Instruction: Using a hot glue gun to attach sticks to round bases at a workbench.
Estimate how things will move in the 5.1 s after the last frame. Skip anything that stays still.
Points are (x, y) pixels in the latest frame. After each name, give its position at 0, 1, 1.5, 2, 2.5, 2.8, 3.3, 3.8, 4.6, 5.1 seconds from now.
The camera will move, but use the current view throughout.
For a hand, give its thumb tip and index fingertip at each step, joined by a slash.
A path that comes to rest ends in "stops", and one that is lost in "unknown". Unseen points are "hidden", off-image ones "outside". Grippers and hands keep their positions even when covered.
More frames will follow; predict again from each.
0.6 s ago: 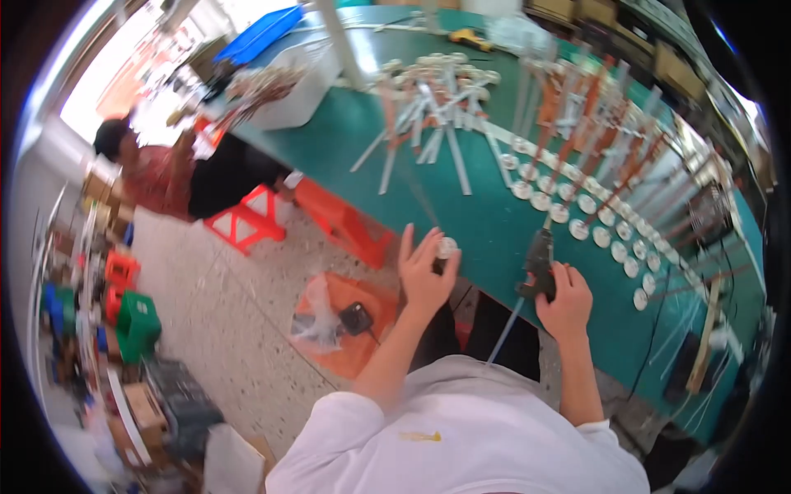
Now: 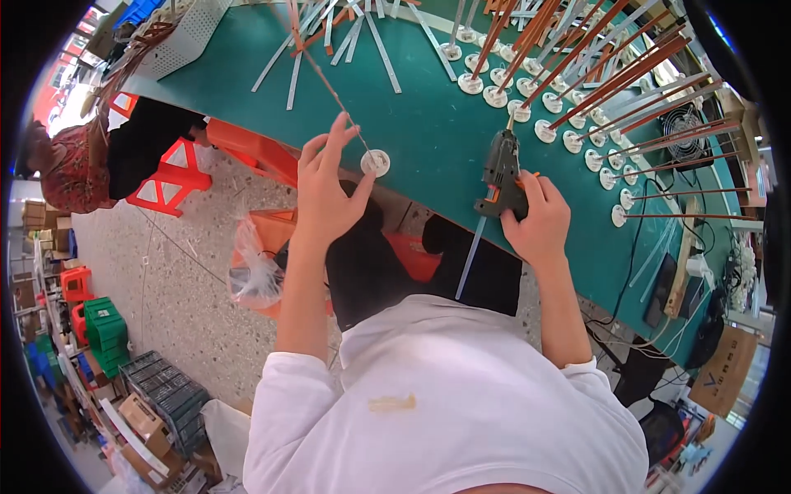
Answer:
dark green hot glue gun: (502, 170) (505, 181) (483, 188) (480, 187) (482, 188) (480, 188) (476, 188) (478, 191) (467, 189) (455, 193)
round white base with copper-backed strip: (374, 162) (415, 155) (416, 155) (418, 155) (417, 154) (416, 156) (416, 154) (418, 157) (413, 162) (405, 164)
left hand: (365, 171)/(348, 115) (423, 161)/(402, 150) (424, 162)/(404, 151) (423, 163)/(405, 150) (423, 163)/(405, 150) (423, 164)/(405, 151) (421, 162)/(404, 151) (423, 166)/(406, 153) (421, 172)/(401, 138) (404, 179)/(404, 126)
right hand: (514, 207)/(521, 173) (500, 221)/(482, 202) (466, 214)/(467, 214) (460, 210)/(466, 215) (461, 214)/(469, 215) (460, 211)/(467, 213) (461, 213)/(470, 218) (463, 214)/(477, 221) (457, 213)/(466, 212) (450, 218)/(465, 220)

